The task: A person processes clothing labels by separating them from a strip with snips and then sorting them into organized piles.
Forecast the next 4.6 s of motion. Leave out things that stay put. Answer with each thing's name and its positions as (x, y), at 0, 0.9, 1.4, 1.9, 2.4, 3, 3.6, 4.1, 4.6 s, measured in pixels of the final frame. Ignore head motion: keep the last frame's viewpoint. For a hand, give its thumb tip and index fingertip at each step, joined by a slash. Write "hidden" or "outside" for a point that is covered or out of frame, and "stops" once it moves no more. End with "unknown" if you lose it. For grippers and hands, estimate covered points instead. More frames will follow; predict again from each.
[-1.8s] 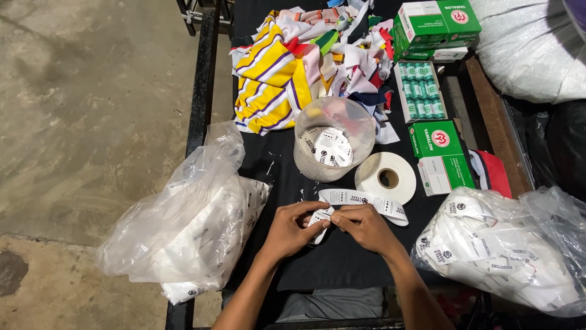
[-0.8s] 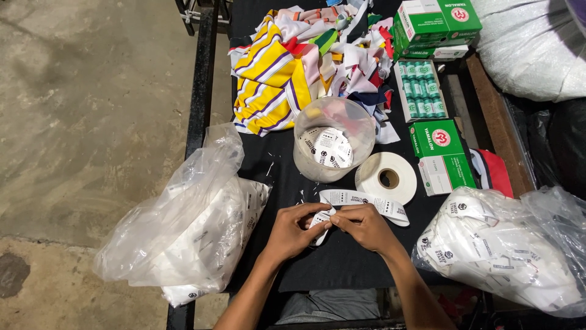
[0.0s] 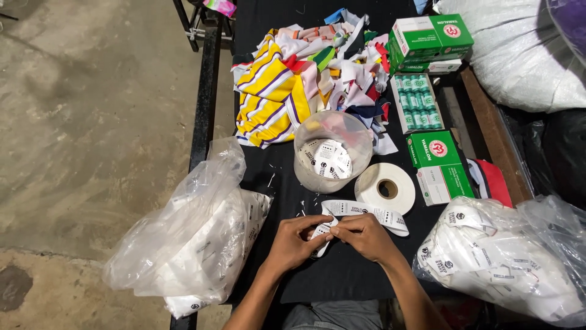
left hand: (329, 238)/(332, 221) (333, 237)/(332, 219) (333, 238)/(332, 219) (332, 238)/(332, 219) (328, 240)/(331, 220) (323, 233)/(319, 201) (318, 224)/(319, 218) (315, 218)/(317, 213) (318, 220)/(320, 217)
right hand: (336, 228)/(329, 236) (330, 230)/(332, 243) (331, 229)/(339, 246) (331, 230)/(333, 243) (333, 230)/(326, 235) (339, 233)/(330, 225) (330, 238)/(330, 227) (331, 232)/(330, 234) (332, 230)/(333, 232)

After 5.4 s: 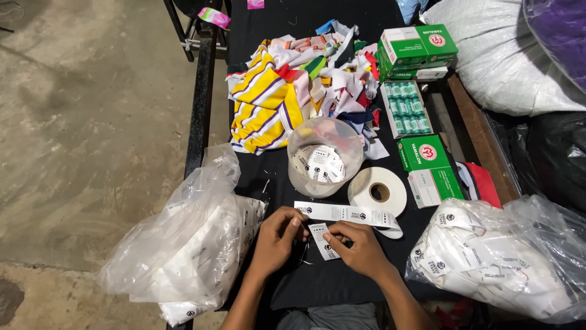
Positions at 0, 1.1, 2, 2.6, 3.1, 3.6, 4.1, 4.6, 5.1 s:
white printed label strip trailing from its roll: (346, 214) (346, 214) (346, 214) (346, 214) (346, 214) (342, 213) (327, 226) (323, 220) (324, 246)
white printed clothing label: (324, 241) (324, 242) (322, 231) (326, 155) (325, 160) (324, 165) stops
left hand: (298, 217)/(304, 221) (311, 224)/(313, 224) (317, 227)/(321, 222) (319, 150)/(328, 136) (315, 160)/(322, 150) (338, 197)/(337, 198) (310, 223)/(306, 221) (302, 221)/(300, 225) (306, 236)/(304, 235)
right hand: (325, 237)/(328, 243) (323, 236)/(326, 241) (335, 226)/(328, 227) (326, 230)/(323, 233) (326, 231)/(325, 234) (342, 224)/(346, 205) (338, 220)/(340, 219) (338, 220)/(336, 213) (335, 234)/(336, 239)

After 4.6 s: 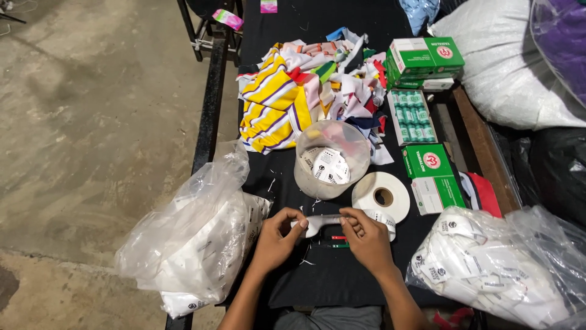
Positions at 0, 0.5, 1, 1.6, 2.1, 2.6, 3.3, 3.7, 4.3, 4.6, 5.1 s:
white printed label strip trailing from its roll: (328, 220) (328, 246) (362, 224) (340, 218) (342, 209) (337, 209) stops
left hand: (306, 221)/(304, 224) (310, 235)/(308, 235) (328, 253)/(324, 250) (318, 229)/(322, 228) (324, 231)/(326, 226) (322, 229)/(322, 224) (323, 230)/(323, 225) (322, 229)/(322, 225) (323, 232)/(322, 225) (323, 233)/(323, 227) (318, 230)/(320, 226)
right hand: (342, 222)/(339, 214) (338, 235)/(339, 240) (328, 244)/(330, 246) (342, 232)/(343, 219) (334, 231)/(331, 217) (329, 233)/(326, 221) (330, 232)/(327, 222) stops

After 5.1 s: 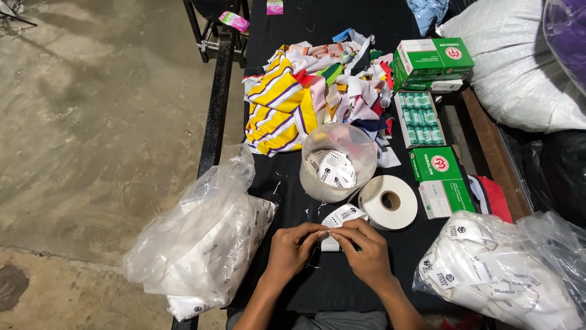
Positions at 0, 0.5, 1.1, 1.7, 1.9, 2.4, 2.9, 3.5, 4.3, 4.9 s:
white printed clothing label: (331, 242) (333, 234) (330, 238) (324, 245) (319, 260) (316, 261) (312, 263) (311, 264) (321, 267) (318, 264)
left hand: (324, 233)/(327, 229) (313, 229)/(318, 224) (330, 234)/(328, 219) (325, 233)/(328, 231) (327, 237)/(329, 237) (326, 233)/(325, 236) (324, 231)/(325, 233) (327, 233)/(326, 234) (330, 241)/(332, 238) (331, 243)/(332, 236)
right hand: (334, 234)/(332, 229) (346, 227)/(344, 224) (335, 234)/(333, 227) (337, 248)/(336, 236) (338, 260)/(336, 242) (349, 246)/(348, 244) (337, 251)/(334, 237) (341, 252)/(332, 241) (342, 252)/(336, 247) (344, 248)/(335, 240)

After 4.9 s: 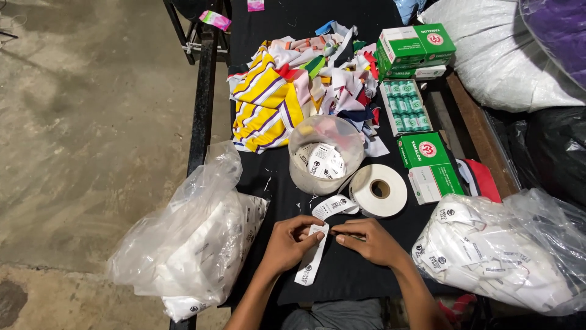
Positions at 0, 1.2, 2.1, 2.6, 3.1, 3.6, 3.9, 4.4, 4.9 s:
left hand: (323, 235)/(324, 227) (326, 239)/(327, 230) (327, 239)/(328, 229) (328, 239)/(329, 230) (329, 240)/(330, 230) stops
right hand: (337, 238)/(327, 231) (337, 239)/(326, 235) (336, 238)/(325, 236) (335, 238)/(325, 237) (334, 238)/(335, 249) stops

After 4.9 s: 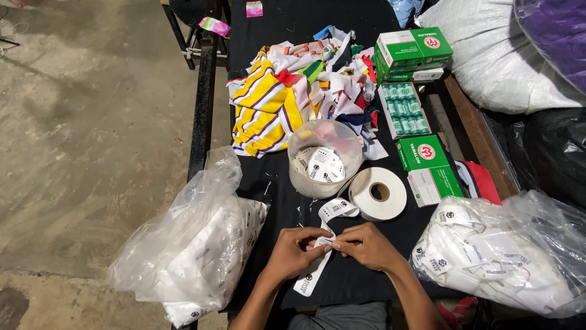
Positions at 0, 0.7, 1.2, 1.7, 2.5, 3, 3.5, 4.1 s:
white printed clothing label: (312, 268) (312, 268) (312, 269) (313, 272) (312, 272) (311, 273) (311, 272) (306, 255)
left hand: (331, 247)/(332, 237) (332, 247)/(333, 236) (332, 248)/(333, 235) (333, 248)/(332, 235) (331, 247)/(332, 233) (333, 248)/(333, 234) (328, 248)/(332, 230) (312, 233)/(312, 217)
right hand: (331, 244)/(337, 255) (330, 243)/(333, 253) (329, 242)/(331, 251) (329, 243)/(332, 250) (329, 242)/(331, 248) (329, 242)/(329, 250) (330, 250)/(330, 242) (344, 241)/(340, 240)

